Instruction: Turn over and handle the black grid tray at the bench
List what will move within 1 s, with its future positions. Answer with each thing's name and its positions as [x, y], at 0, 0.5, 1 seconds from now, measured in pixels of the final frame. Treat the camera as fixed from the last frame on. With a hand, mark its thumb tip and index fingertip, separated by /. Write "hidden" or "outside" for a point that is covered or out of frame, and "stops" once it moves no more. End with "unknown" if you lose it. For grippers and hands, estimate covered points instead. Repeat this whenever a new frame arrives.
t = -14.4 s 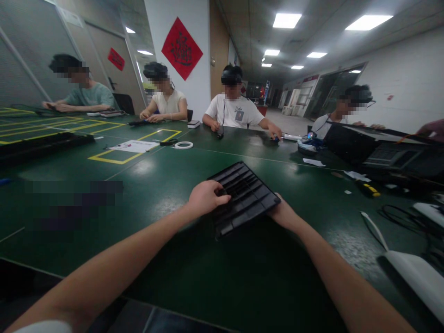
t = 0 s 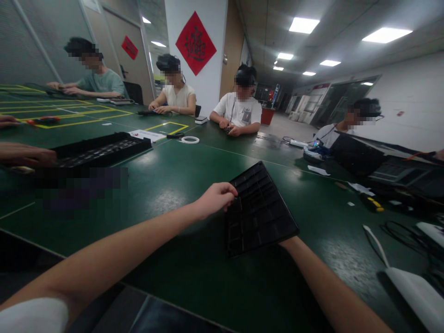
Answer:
black grid tray: [259, 212] [259, 212] [245, 197]
left hand: [232, 199]/[236, 199] [243, 211]/[241, 199] [232, 198]/[226, 191]

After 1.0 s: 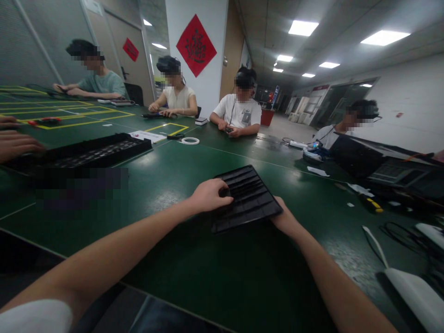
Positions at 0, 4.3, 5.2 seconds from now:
black grid tray: [244, 198] [256, 213] [256, 213]
left hand: [231, 199]/[226, 192] [236, 207]/[232, 213] [233, 207]/[234, 207]

